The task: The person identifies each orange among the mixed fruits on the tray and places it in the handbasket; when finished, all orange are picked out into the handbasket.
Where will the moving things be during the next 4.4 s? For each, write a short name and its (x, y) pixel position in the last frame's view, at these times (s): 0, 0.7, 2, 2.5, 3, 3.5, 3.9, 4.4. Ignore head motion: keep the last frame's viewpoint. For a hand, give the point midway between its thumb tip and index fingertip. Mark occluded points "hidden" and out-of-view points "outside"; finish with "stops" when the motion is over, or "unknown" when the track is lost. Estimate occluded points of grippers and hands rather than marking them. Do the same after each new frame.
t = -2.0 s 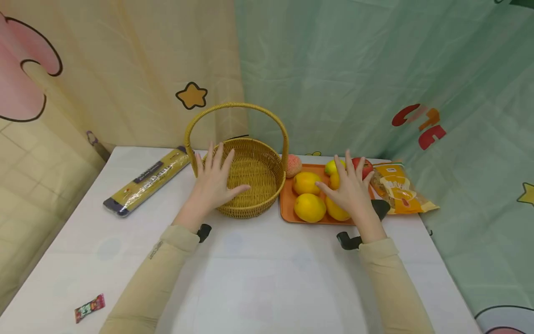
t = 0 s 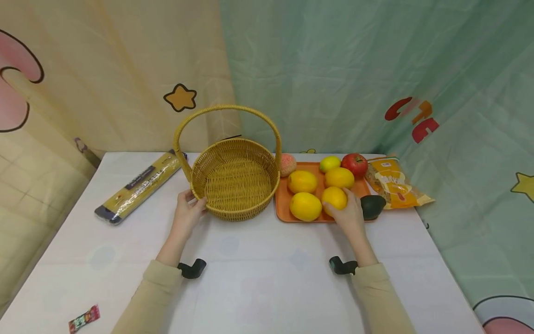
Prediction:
yellow-orange citrus fruit: (334, 200) (336, 188) (215, 187) (211, 191) stops
right hand: (335, 196) (337, 183) (211, 183) (209, 188) (224, 177) (272, 185) (305, 192) (307, 201)

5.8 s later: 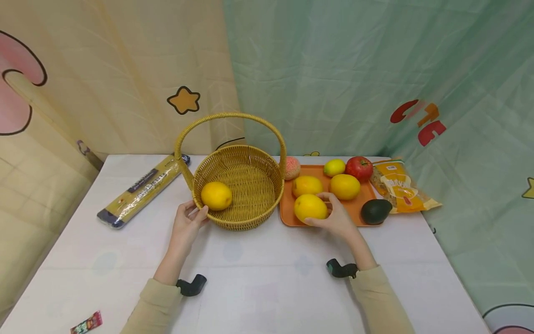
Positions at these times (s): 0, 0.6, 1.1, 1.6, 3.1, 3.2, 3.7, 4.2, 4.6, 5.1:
yellow-orange citrus fruit: (310, 209) (279, 195) (246, 194) (235, 205) (230, 207) stops
yellow-orange citrus fruit: (307, 186) (307, 186) (307, 186) (307, 186) (307, 186) (307, 186) (307, 186) (307, 186) (314, 209) (313, 209)
right hand: (311, 207) (280, 192) (244, 191) (230, 205) (238, 192) (247, 190) (301, 190) (314, 200) (308, 206) (308, 208)

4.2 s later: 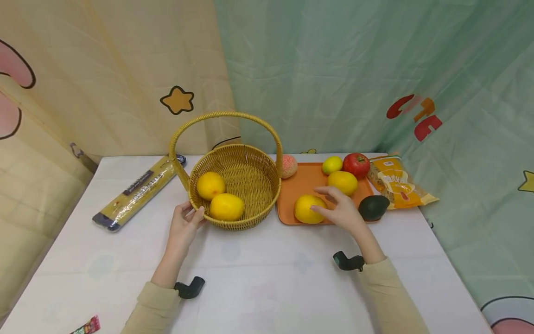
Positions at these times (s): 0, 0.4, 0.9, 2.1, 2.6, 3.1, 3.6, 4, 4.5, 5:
yellow-orange citrus fruit: (310, 209) (309, 209) (309, 209) (264, 177) (249, 171) stops
right hand: (311, 198) (306, 205) (305, 207) (262, 175) (245, 167) (245, 166) (246, 167) (244, 168) (245, 167) (275, 179)

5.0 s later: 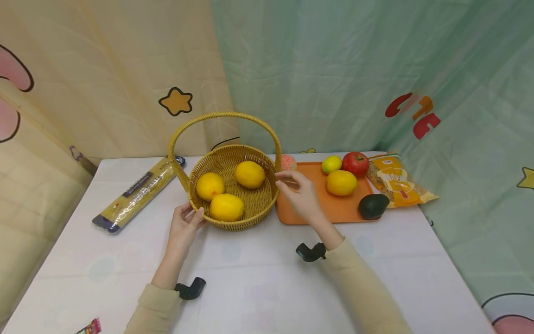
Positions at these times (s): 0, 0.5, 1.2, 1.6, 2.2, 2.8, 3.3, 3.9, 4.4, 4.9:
yellow-orange citrus fruit: (341, 183) (341, 183) (341, 182) (339, 181) (339, 182) (327, 179) (288, 183) (256, 184) (252, 192) (253, 194)
right hand: (275, 179) (320, 179) (341, 174) (337, 178) (338, 181) (326, 176) (288, 179) (253, 182) (249, 190) (248, 195)

